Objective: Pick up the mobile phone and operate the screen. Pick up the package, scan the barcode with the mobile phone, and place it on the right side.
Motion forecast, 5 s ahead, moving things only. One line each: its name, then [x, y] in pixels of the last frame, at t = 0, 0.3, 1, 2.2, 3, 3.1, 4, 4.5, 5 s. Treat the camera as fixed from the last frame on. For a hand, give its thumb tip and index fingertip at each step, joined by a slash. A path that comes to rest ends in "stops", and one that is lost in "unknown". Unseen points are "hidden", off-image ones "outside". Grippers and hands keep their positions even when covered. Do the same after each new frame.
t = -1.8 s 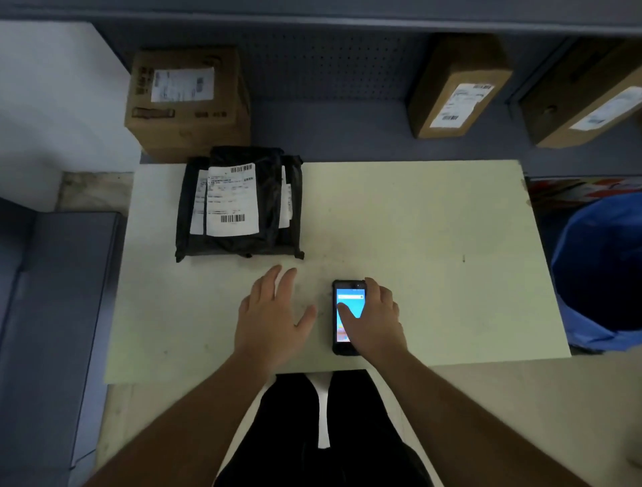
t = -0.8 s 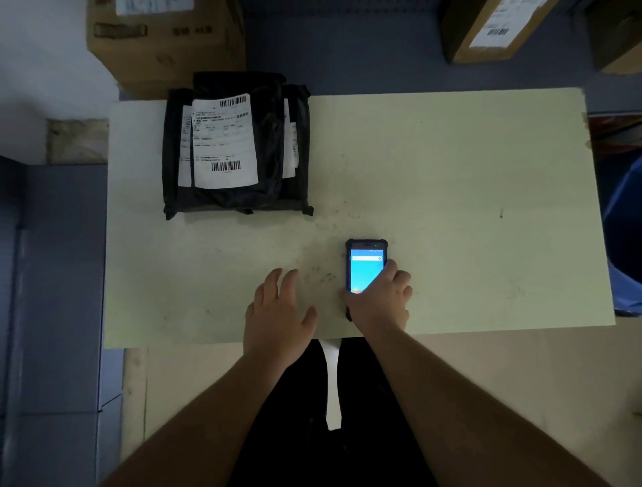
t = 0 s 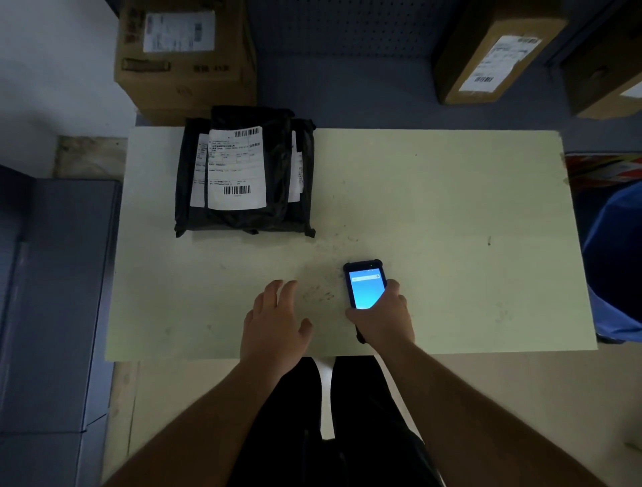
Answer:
black mobile phone: [368, 299] [369, 299] [357, 286] [365, 281] [364, 272] [362, 268] [348, 268] [343, 272] [361, 258]
black package with white label: [248, 167] [248, 167] [248, 167] [248, 161] [259, 163] [260, 166] [290, 181] [289, 182] [302, 181]
left hand: [308, 315]/[293, 278] [303, 309]/[286, 270] [227, 221]/[196, 225] [264, 202]/[220, 204] [263, 205]/[253, 197] [265, 207]/[255, 198] [288, 236]/[267, 217] [286, 236]/[264, 218] [299, 235]/[280, 217]
right hand: [347, 311]/[382, 284] [352, 312]/[379, 296] [343, 304]/[368, 280] [350, 301]/[376, 274] [348, 296]/[374, 261] [347, 290]/[373, 256] [324, 287]/[359, 270] [316, 291]/[351, 275] [338, 279]/[370, 259]

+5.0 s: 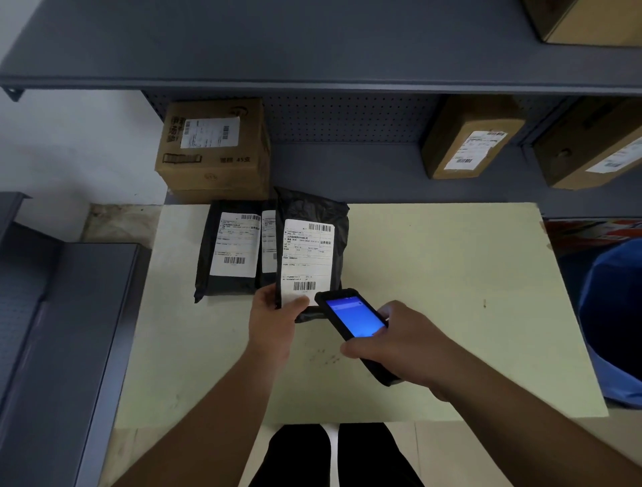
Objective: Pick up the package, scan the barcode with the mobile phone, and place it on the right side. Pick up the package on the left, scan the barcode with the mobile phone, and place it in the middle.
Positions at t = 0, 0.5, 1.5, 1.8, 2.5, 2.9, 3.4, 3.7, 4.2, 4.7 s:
black mobile phone: [361, 329] [422, 316] [515, 333] [532, 334] [544, 345] [514, 334] [449, 329] [410, 324] [332, 325] [299, 323]
black package with white label: [310, 256] [360, 260] [432, 256] [445, 252] [467, 245] stops
left hand: [307, 303]/[291, 286] [356, 298]/[343, 286] [426, 286]/[427, 283] [442, 281]/[431, 272] [464, 275]/[452, 268] [445, 273]/[420, 259] [386, 268]/[364, 256] [346, 271]/[323, 258] [258, 277]/[237, 267] [224, 272]/[191, 264]
right hand: [341, 348]/[369, 328] [404, 328]/[427, 316] [502, 337]/[520, 331] [520, 339]/[536, 333] [534, 349]/[552, 342] [506, 341]/[522, 333] [437, 338]/[456, 322] [395, 339]/[416, 319] [313, 345]/[341, 318] [281, 340]/[310, 317]

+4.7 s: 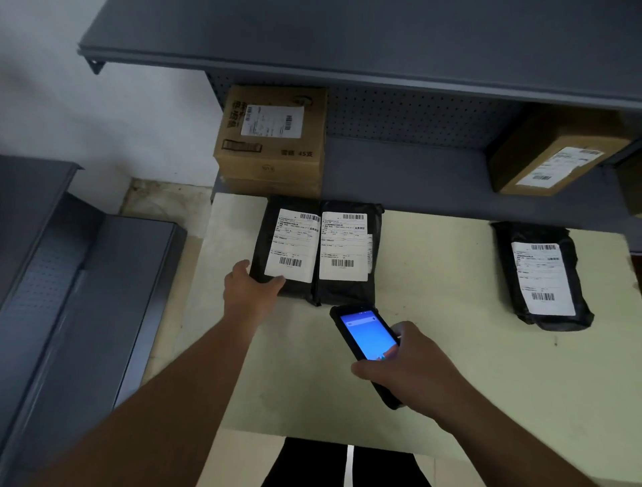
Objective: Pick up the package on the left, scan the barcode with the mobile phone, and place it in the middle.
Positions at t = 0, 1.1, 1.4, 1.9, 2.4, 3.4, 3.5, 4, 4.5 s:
black mobile phone: [373, 348] [381, 348] [385, 353] [386, 352] [378, 343] [369, 336] [372, 335] [407, 330] [487, 334]
black package with white label: [288, 248] [293, 248] [291, 252] [283, 253] [273, 236] [302, 239] [303, 239] [334, 240] [407, 248]
left hand: [282, 276]/[247, 261] [317, 282]/[268, 269] [297, 285]/[264, 273] [277, 290]/[272, 284] [276, 290]/[262, 273] [303, 296]/[281, 274] [304, 296]/[282, 273] [334, 292]/[318, 276] [406, 294]/[392, 284]
right hand: [355, 367]/[383, 342] [365, 362]/[393, 335] [367, 367]/[396, 338] [367, 370]/[396, 340] [359, 360]/[389, 336] [344, 354]/[375, 330] [348, 353]/[379, 331] [385, 350]/[414, 331] [468, 349]/[491, 335]

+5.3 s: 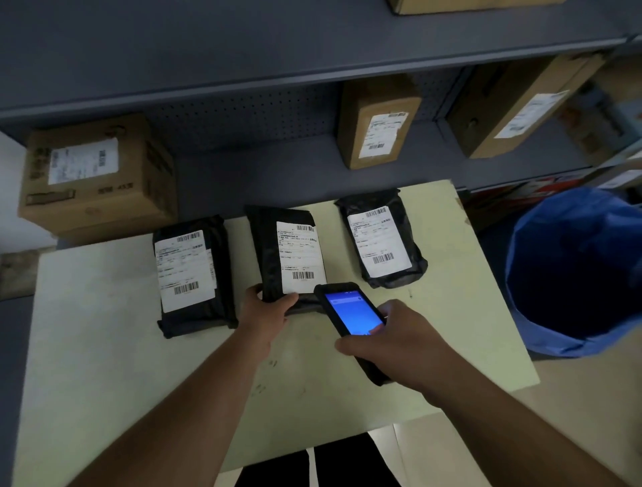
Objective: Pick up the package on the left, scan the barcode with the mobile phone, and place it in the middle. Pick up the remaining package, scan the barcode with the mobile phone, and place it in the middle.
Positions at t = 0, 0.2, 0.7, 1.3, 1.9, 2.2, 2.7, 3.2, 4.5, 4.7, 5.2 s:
black mobile phone: [359, 327] [379, 322] [418, 322] [411, 325] [331, 330] [282, 341] [239, 349] [244, 339] [257, 342] [256, 345] [243, 344]
black package with white label: [289, 258] [299, 253] [334, 244] [342, 242] [336, 243] stops
left hand: [298, 292]/[274, 287] [306, 286]/[284, 278] [338, 280]/[325, 270] [337, 279]/[314, 263] [268, 281]/[244, 267] [208, 295]/[190, 284] [176, 309]/[149, 306] [209, 294]/[173, 301] [206, 309]/[202, 308] [206, 313]/[200, 309] [198, 322]/[188, 304]
right hand: [339, 342]/[369, 327] [360, 335]/[389, 322] [400, 330]/[424, 321] [393, 334]/[417, 323] [311, 348]/[342, 331] [259, 362]/[294, 338] [214, 370]/[252, 343] [215, 355]/[259, 322] [231, 359]/[268, 330] [231, 365]/[268, 343] [213, 371]/[259, 345]

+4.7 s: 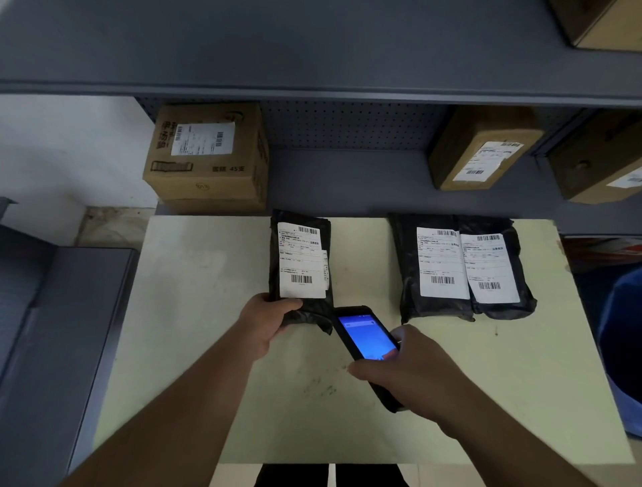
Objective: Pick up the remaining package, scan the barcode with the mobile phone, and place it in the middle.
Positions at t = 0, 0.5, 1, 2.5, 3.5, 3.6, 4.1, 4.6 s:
black mobile phone: [374, 351] [364, 348] [348, 345] [488, 340] [584, 360] [584, 362] [552, 360] [449, 359]
black package with white label: [302, 267] [293, 261] [300, 261] [422, 250] [482, 251] [483, 252] [485, 256] [485, 257]
left hand: [300, 305]/[295, 300] [298, 313]/[284, 292] [295, 319]/[281, 294] [428, 295]/[427, 295] [498, 292]/[484, 285] [498, 292]/[484, 288] [482, 284]/[445, 284] [375, 302]/[352, 292]
right hand: [352, 365]/[381, 351] [340, 368]/[373, 351] [324, 369]/[358, 346] [473, 355]/[484, 340] [569, 368]/[583, 364] [569, 367]/[583, 365] [536, 367]/[555, 362] [429, 371]/[466, 363]

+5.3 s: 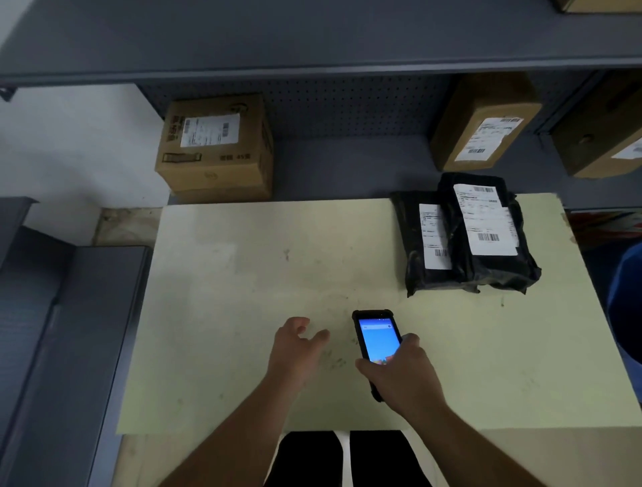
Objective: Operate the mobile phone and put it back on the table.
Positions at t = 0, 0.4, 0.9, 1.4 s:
black mobile phone: [382, 350] [373, 364] [369, 368] [368, 368]
left hand: [324, 326]/[306, 315] [319, 346]/[303, 333] [313, 360]/[297, 343] [310, 368]/[297, 349]
right hand: [359, 364]/[391, 355] [353, 373]/[385, 363] [348, 377]/[386, 363] [345, 376]/[385, 361]

